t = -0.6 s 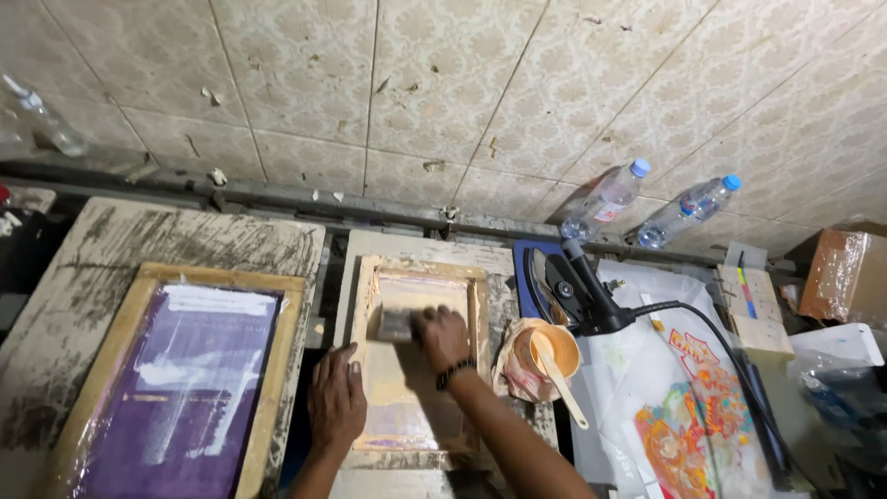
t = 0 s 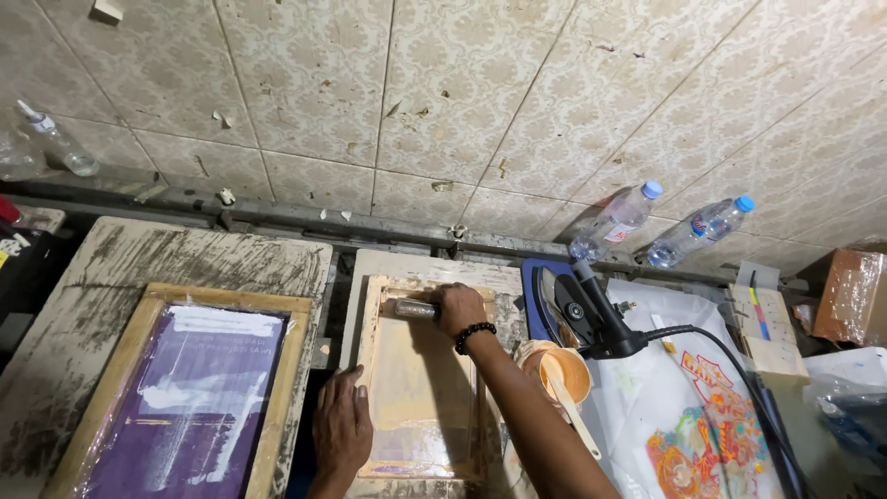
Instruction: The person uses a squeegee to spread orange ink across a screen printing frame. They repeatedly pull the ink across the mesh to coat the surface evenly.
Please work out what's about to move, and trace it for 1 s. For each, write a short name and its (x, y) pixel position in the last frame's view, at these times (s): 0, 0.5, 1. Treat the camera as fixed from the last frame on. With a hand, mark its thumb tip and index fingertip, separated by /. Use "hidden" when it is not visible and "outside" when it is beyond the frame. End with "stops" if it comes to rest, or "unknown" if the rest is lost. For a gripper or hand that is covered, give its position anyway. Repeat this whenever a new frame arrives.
ink-stained squeegee: (420, 309) (407, 435) (474, 393)
left hand: (359, 387)/(363, 368) (357, 391)/(361, 373) (361, 450)/(344, 409)
right hand: (439, 305)/(435, 302) (427, 425)/(419, 425) (468, 396)/(482, 378)

